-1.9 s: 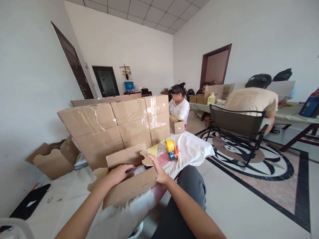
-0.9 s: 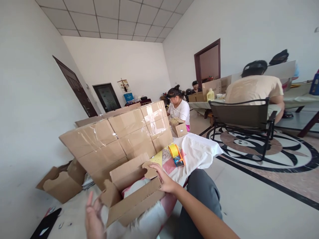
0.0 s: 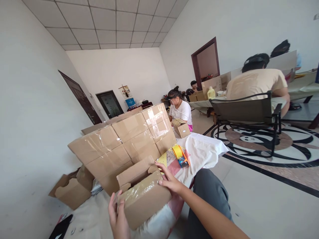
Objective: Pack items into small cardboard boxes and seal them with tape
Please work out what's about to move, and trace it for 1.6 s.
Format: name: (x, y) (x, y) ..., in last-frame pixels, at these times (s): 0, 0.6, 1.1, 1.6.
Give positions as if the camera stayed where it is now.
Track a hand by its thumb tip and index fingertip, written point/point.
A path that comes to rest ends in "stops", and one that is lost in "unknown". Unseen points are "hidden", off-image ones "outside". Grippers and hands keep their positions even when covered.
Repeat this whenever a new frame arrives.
small cardboard box: (142, 195) (146, 192) (145, 191) (144, 183)
left hand: (120, 198)/(113, 193) (143, 193)/(140, 185) (148, 193)/(142, 181) (150, 185)/(142, 176)
right hand: (158, 184)/(155, 165) (160, 172)/(154, 172) (166, 162)/(164, 156) (175, 154)/(180, 153)

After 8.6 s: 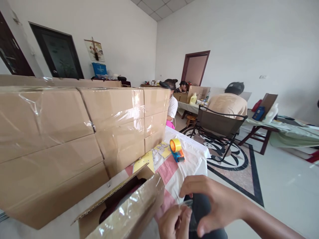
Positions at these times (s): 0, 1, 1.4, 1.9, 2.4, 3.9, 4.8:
small cardboard box: (125, 209) (138, 212) (131, 208) (131, 214) (133, 212) (135, 217) (134, 220)
left hand: (185, 210)/(189, 217) (136, 205)/(128, 179) (145, 210)/(140, 188) (146, 209)/(146, 191) (148, 207)/(147, 186) (149, 207)/(147, 186) (147, 212)/(149, 188)
right hand: (192, 218)/(180, 200) (162, 178)/(156, 172) (140, 176)/(131, 176) (158, 149)/(155, 142) (161, 155)/(154, 152) (160, 153)/(157, 152) (161, 176)/(166, 176)

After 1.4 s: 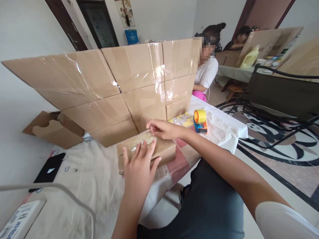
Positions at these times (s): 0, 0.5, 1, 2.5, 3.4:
small cardboard box: (147, 151) (148, 155) (149, 154) (150, 157) (149, 158)
left hand: (157, 155)/(155, 140) (158, 156)/(160, 144) (161, 155)/(162, 142) stops
right hand: (156, 132)/(148, 130) (178, 116)/(176, 109) (182, 124)/(176, 121) (181, 121)/(179, 120) (177, 139)/(182, 140)

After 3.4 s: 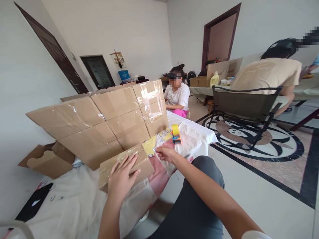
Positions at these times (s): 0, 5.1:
small cardboard box: (127, 169) (174, 112)
left hand: (136, 168)/(138, 155) (103, 179)/(105, 178)
right hand: (153, 151)/(157, 150) (169, 116)/(175, 108)

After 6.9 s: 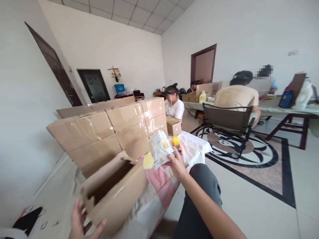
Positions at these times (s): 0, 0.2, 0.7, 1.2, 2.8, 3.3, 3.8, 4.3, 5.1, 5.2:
small cardboard box: (114, 193) (140, 185) (143, 186) (142, 192) (157, 178) (153, 184) (144, 186) (139, 183) (139, 186) (140, 188)
white pouch with yellow print: (161, 147) (173, 136) (140, 143) (134, 153) (147, 174) hidden hidden hidden hidden hidden
left hand: (103, 215)/(76, 199) (125, 202)/(117, 178) (123, 197)/(121, 191) (106, 187)/(102, 185) (140, 179)/(143, 176) (138, 170)/(137, 175) (109, 185)/(105, 173) (115, 197)/(126, 185) (110, 193)/(120, 186) (112, 192)/(121, 179)
right hand: (166, 156)/(167, 150) (181, 140)/(181, 137) (153, 146)/(151, 141) (148, 155)/(145, 147) (167, 163)/(162, 160) (168, 163)/(162, 157) (164, 157)/(158, 152) (153, 159)/(150, 163) (145, 154)/(148, 149) (144, 156)/(148, 150)

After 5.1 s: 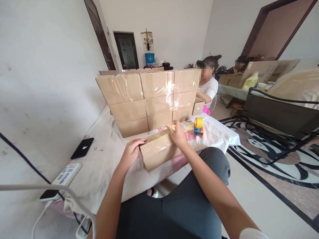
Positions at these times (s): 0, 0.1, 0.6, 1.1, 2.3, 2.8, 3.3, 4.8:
small cardboard box: (159, 149) (160, 150) (159, 146) (165, 142) (169, 141) (170, 143) (178, 145) (178, 145)
tape dispenser with yellow tape: (198, 127) (198, 127) (199, 126) (198, 128) (188, 131) (188, 132) (185, 140) (193, 139)
left hand: (137, 146)/(144, 144) (138, 145)/(145, 139) (157, 151)/(162, 144) (160, 145)/(161, 138) (163, 142)/(161, 145) (173, 148)/(176, 143) (189, 132)/(186, 123) (194, 154)/(189, 160)
right hand: (169, 125)/(172, 122) (167, 127)/(171, 124) (195, 119)/(204, 116) (199, 124)/(200, 125) (195, 126)/(193, 125) (196, 126)/(192, 126) (203, 128)/(192, 129) (207, 127)/(200, 131)

